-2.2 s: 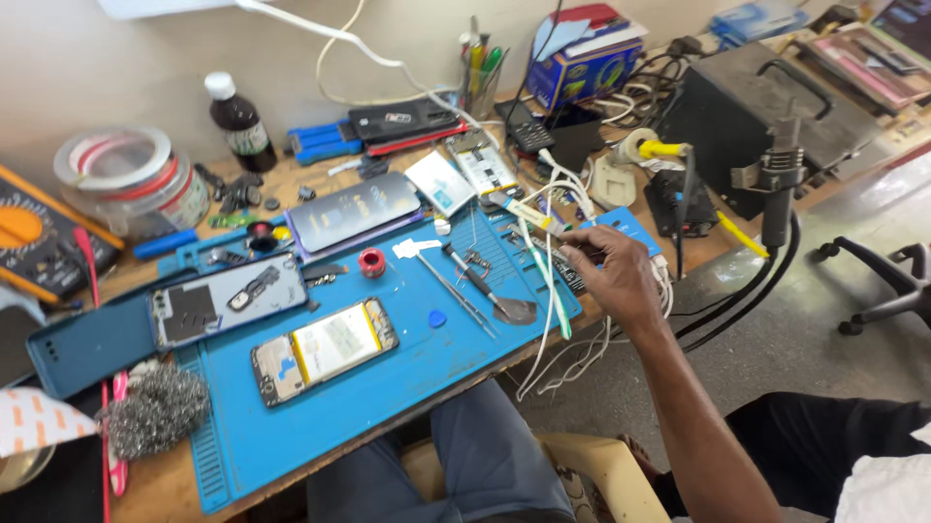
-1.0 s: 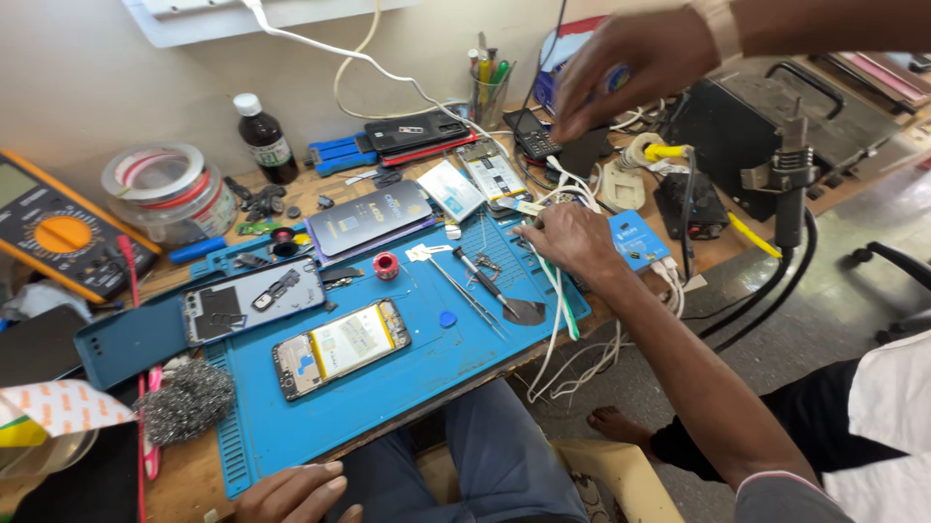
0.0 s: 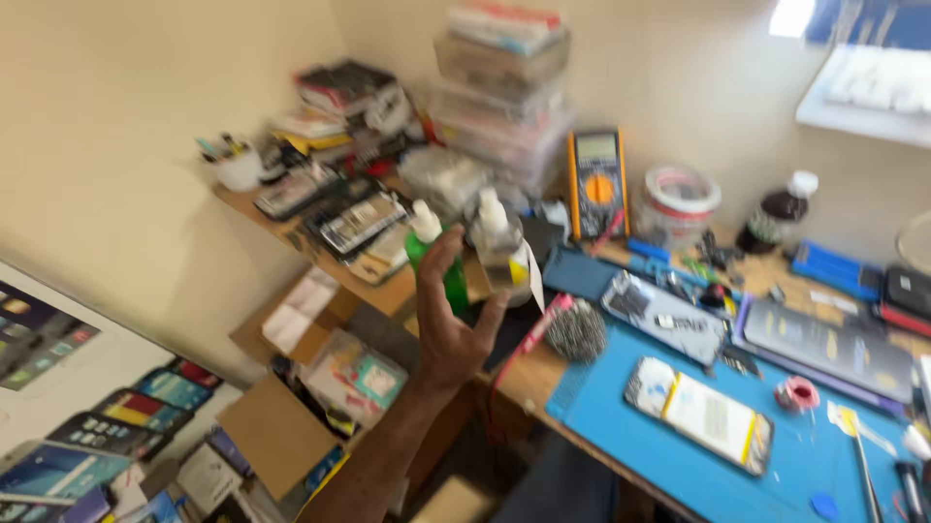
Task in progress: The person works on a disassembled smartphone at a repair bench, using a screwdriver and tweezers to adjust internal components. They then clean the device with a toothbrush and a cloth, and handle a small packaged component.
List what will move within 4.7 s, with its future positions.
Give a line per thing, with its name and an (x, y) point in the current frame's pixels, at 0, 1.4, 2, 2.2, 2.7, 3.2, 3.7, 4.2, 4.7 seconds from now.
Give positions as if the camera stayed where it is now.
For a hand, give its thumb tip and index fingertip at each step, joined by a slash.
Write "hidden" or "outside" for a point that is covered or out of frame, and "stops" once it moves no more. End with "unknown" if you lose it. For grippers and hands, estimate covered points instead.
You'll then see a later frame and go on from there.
green and white toothbrush: hidden (455, 276) outside outside outside (762, 509) (759, 509) (767, 492) (770, 474)
left hand: (506, 291)/(459, 241) (452, 214)/(412, 175) (693, 463)/(731, 440) (714, 473)/(772, 435) (702, 465)/(761, 454) (696, 464)/(741, 464) (695, 467)/(732, 465) (701, 463)/(744, 464) (698, 466)/(740, 467)
right hand: outside/(925, 426) (438, 225)/(427, 195) outside outside outside/(830, 499) outside/(773, 502) outside/(770, 492) outside/(776, 498) outside/(780, 479)

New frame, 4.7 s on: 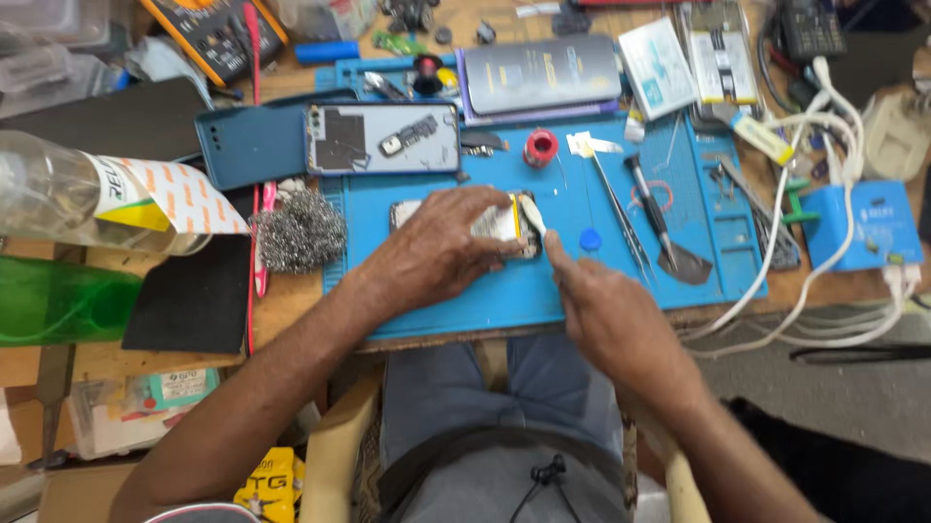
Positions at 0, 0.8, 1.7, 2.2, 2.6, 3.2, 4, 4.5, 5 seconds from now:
green and white toothbrush: (545, 237) (588, 276) (584, 245) (583, 270) (584, 273) (566, 286) (581, 245) (633, 231) (598, 238)
opened smartphone with exposed battery: (468, 228) (464, 229) (463, 229) (462, 231) (464, 232) (465, 232) (465, 232) (466, 232) (453, 242)
left hand: (494, 272)/(523, 252) (476, 283)/(503, 267) (475, 282)/(502, 265) (478, 281)/(502, 260) (476, 280)/(499, 245) (477, 279)/(503, 236) (477, 281)/(505, 221) (472, 275)/(500, 203) (493, 228)/(496, 198)
right hand: (567, 287)/(554, 236) (619, 303)/(562, 270) (632, 277)/(574, 242) (601, 293)/(553, 267) (599, 293)/(549, 266) (588, 308)/(539, 289) (622, 284)/(578, 249) (660, 276)/(632, 230) (619, 295)/(613, 244)

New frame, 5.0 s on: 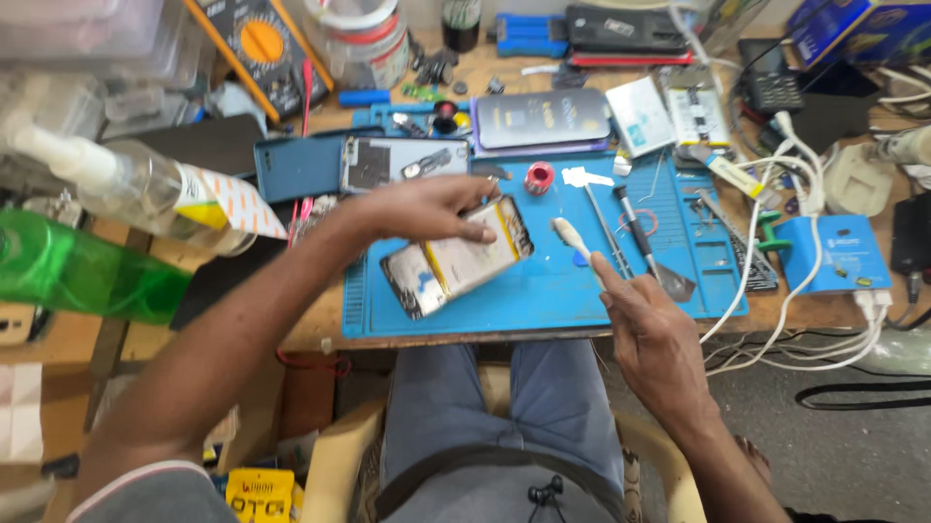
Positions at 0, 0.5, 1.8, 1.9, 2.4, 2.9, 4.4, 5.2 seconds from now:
green and white toothbrush: (589, 257) (548, 257) (683, 228) (691, 228) (694, 248) stops
opened smartphone with exposed battery: (458, 257) (459, 276) (473, 305) (507, 405) (464, 259) (487, 246) (485, 258) (482, 265)
light blue cloth: hidden hidden hidden hidden outside outside (817, 168) (564, 316)
left hand: (494, 242)/(498, 218) (489, 256)/(503, 245) (507, 293)/(539, 261) (492, 406)/(530, 361) (499, 248)/(500, 222) (490, 251)/(511, 216) (490, 306)/(517, 228) (490, 308)/(514, 233)
right hand: (606, 304)/(597, 255) (577, 299)/(552, 252) (696, 266)/(688, 225) (707, 261)/(696, 222) (762, 147)/(769, 133) outside (777, 144)/(771, 120) (565, 304)/(542, 281)

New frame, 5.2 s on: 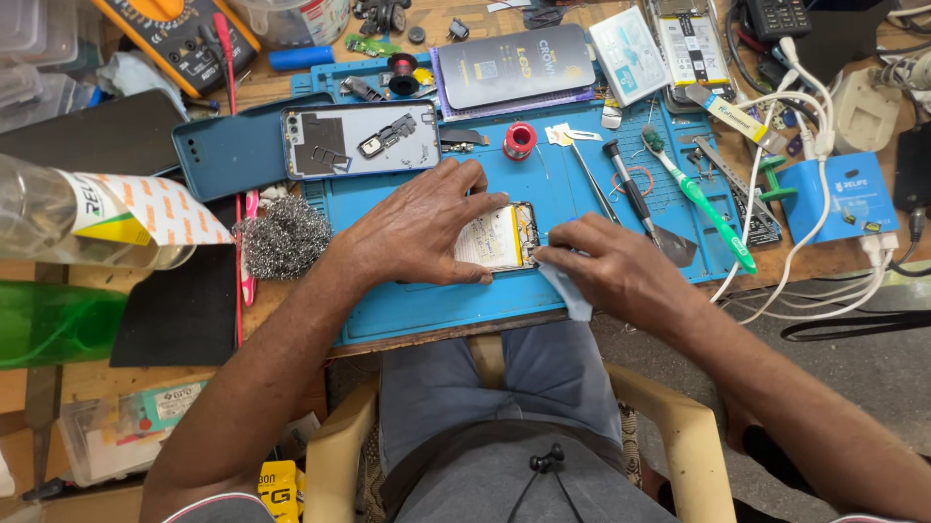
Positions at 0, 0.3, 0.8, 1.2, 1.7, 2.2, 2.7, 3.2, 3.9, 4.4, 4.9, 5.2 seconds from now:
light blue cloth: (567, 288) (561, 276) (560, 271) (546, 260) (546, 265) (555, 261) (570, 261) (718, 195) (732, 183) stops
small white and teal plastic box: (630, 55) (630, 55) (630, 55) (630, 55) (630, 55) (630, 55) (630, 55) (630, 55) (576, 131) (555, 137) (551, 125) (552, 124)
left hand: (485, 287)/(504, 199) (486, 286)/(506, 199) (489, 288)/(506, 197) (492, 285)/(511, 200) (491, 286)/(510, 202) (492, 286)/(512, 201) (490, 285)/(509, 200) (493, 277)/(510, 178) (565, 186)/(586, 74) (549, 176)/(564, 82) (538, 171)/(502, 8) (539, 172)/(531, 27)
right hand: (566, 273)/(540, 250) (562, 262)/(543, 247) (565, 253)/(539, 230) (563, 276)/(537, 229) (555, 275)/(540, 243) (572, 260)/(544, 237) (584, 260)/(567, 245) (718, 123)/(714, 93) (594, 179)/(621, 76) (596, 163)/(602, 92) (588, 179)/(591, 181) (594, 171)/(599, 172)

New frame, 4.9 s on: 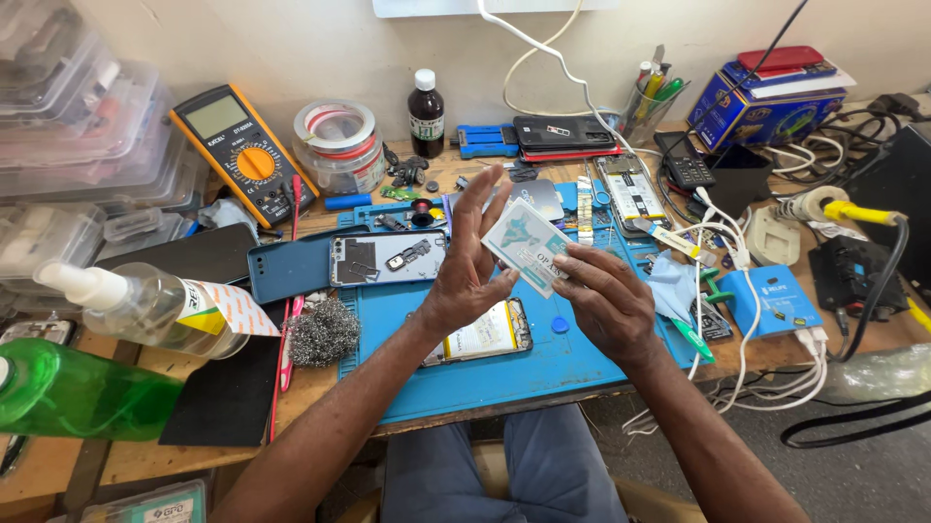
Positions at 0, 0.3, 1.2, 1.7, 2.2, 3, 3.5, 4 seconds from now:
small white and teal plastic box: (529, 245) (531, 245) (530, 263) (532, 262) (525, 267) (512, 275) (527, 271) (519, 260)
left hand: (519, 276)/(487, 173) (520, 278)/(507, 183) (536, 298)/(543, 230) (538, 297)/(543, 228) (516, 299)/(535, 238) (517, 294)/(528, 243) (520, 298)/(533, 239) (529, 289)/(532, 231)
right hand: (559, 283)/(559, 284) (563, 277)/(565, 277) (558, 275)/(555, 243) (553, 285)/(559, 232) (546, 284)/(541, 238) (536, 283)/(537, 248) (549, 278)/(551, 248) (555, 274)/(552, 259)

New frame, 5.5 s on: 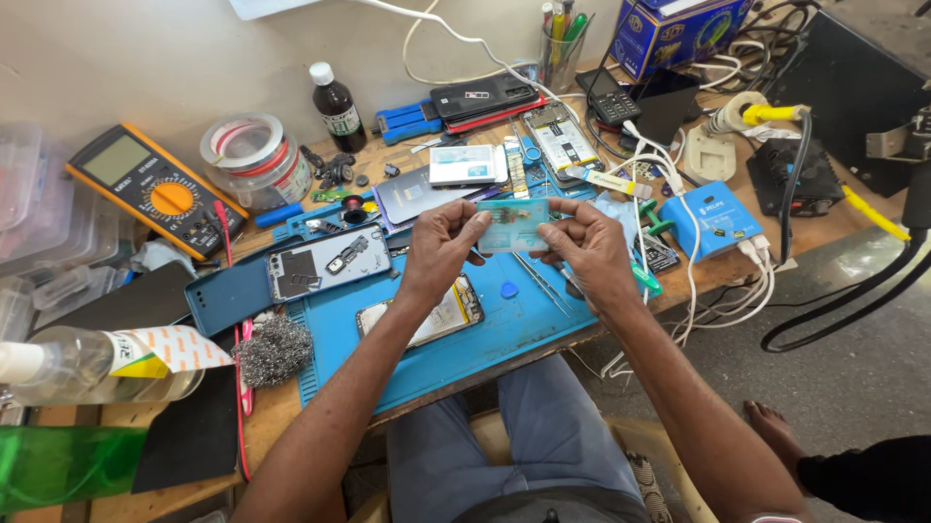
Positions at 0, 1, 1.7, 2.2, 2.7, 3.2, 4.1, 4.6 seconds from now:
teal translucent packet: (512, 225) (485, 222) (489, 227) (481, 231) (480, 217) (471, 210) (462, 205) (472, 214)
left hand: (489, 214)/(492, 225) (502, 241)/(500, 224) (504, 243)/(502, 231) (487, 257)/(488, 240) (461, 232)/(473, 227) (458, 217)/(466, 209) (438, 217)/(447, 202) (458, 215)/(470, 201)
right hand: (540, 237)/(543, 213) (514, 241)/(514, 219) (544, 196)/(539, 191) (527, 226)/(521, 214) (516, 238)/(508, 215) (507, 231)/(500, 217) (499, 229)/(496, 214) (506, 223)/(494, 204)

